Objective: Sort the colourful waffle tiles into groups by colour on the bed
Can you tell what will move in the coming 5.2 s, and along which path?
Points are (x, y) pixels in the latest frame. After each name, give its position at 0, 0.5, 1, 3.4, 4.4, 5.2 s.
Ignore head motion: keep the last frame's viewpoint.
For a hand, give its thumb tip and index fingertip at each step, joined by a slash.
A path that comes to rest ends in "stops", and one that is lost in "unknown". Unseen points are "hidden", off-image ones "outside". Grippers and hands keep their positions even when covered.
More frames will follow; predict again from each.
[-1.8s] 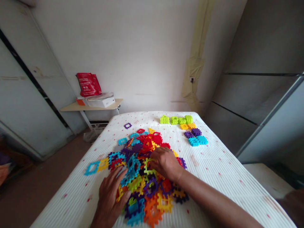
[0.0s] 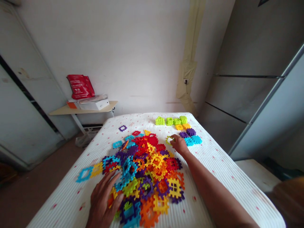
lime green waffle tile: (169, 140) (173, 143) (174, 143) (167, 118) hidden hidden
left hand: (119, 193)/(119, 175) (120, 193)/(119, 175) (119, 193)/(119, 175) (114, 196)/(114, 176) (117, 198)/(119, 182) (117, 196)/(119, 180)
right hand: (172, 142)/(170, 138) (175, 142)/(179, 144) (178, 146)/(175, 140) (166, 117)/(167, 116) (145, 172)/(146, 174) (167, 139)/(164, 138)

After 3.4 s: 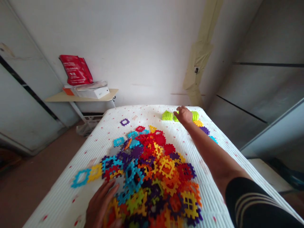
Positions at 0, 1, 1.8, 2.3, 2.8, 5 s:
lime green waffle tile: hidden hidden (174, 141) (180, 143) (179, 141) (177, 114)
left hand: (116, 213)/(116, 187) (120, 216)/(121, 194) stops
right hand: (175, 112)/(177, 111) (152, 181)/(153, 183) (178, 140)/(174, 138) (187, 134)/(182, 132) (177, 144)/(182, 139) (177, 111)/(180, 111)

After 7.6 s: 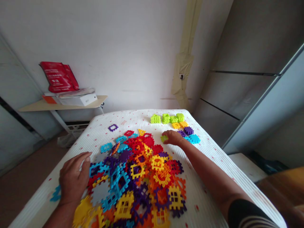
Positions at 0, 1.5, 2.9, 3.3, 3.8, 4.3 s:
lime green waffle tile: (164, 138) (173, 118) hidden hidden hidden hidden
left hand: (89, 160)/(91, 154) (83, 162)/(85, 155) (84, 162)/(88, 157) stops
right hand: (165, 143)/(163, 136) (174, 120)/(172, 116) (147, 172)/(145, 169) (154, 155)/(149, 149) (152, 156)/(146, 152) (150, 169)/(150, 161)

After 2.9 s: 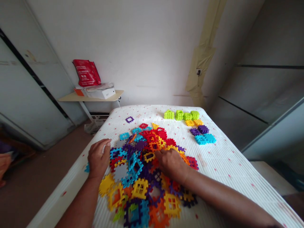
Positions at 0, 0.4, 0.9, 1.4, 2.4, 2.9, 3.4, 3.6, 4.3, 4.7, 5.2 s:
lime green waffle tile: hidden (164, 152) (163, 155) (163, 157) (162, 159) (178, 130) (180, 134) (179, 134) (180, 110) (178, 112) hidden
right hand: (160, 161)/(158, 159) (168, 147)/(163, 141) (166, 148)/(160, 144) (163, 160)/(163, 152) (163, 158)/(164, 158) (181, 131)/(181, 128) (180, 136)/(184, 133) (178, 137)/(182, 134) (179, 112)/(183, 110) (179, 113)/(181, 111) (176, 125)/(176, 121)

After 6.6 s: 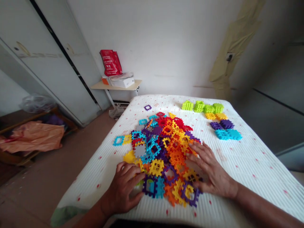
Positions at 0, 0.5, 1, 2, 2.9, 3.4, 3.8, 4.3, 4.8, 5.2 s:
lime green waffle tile: (140, 185) hidden hidden (167, 132) (168, 123) (172, 120) (175, 117) (188, 101) (188, 102) (187, 104)
pile of mixed-colour waffle tiles: (164, 156) (161, 149) (158, 144) stops
left hand: (141, 190)/(146, 176) (145, 175)/(151, 170) (153, 154)/(158, 150) (166, 132)/(165, 126) (168, 126)/(162, 128) (169, 123)/(165, 126) (167, 121)/(163, 118) (122, 122)/(121, 122) (120, 123)/(119, 125) (122, 126)/(121, 126)
right hand: (193, 185)/(187, 157) (178, 189)/(167, 168) (171, 151)/(168, 144) (176, 133)/(169, 129) (181, 130)/(180, 128) (179, 123)/(177, 121) (182, 116)/(182, 116) (193, 101)/(192, 101) (192, 103)/(191, 103) (188, 103)/(188, 102)

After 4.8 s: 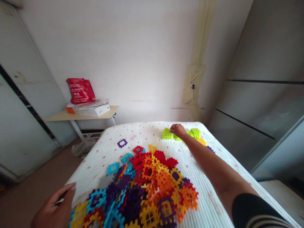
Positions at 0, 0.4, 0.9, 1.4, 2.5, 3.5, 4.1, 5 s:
lime green waffle tile: (168, 130) (166, 134) (169, 145) (169, 145) (168, 148) (166, 129) (168, 131) (168, 131)
left hand: (72, 186)/(72, 187) (74, 191)/(74, 190) (85, 198)/(84, 194) (81, 199)/(81, 197) (159, 151)/(162, 149) (164, 132)/(165, 127) (165, 133)/(167, 129) (165, 134)/(165, 130)
right hand: (172, 131)/(171, 131) (168, 135)/(167, 133) (174, 152)/(172, 152) (174, 151)/(169, 143) (172, 149)/(168, 142) (169, 131)/(169, 128) (173, 132)/(170, 130) (172, 133)/(169, 129)

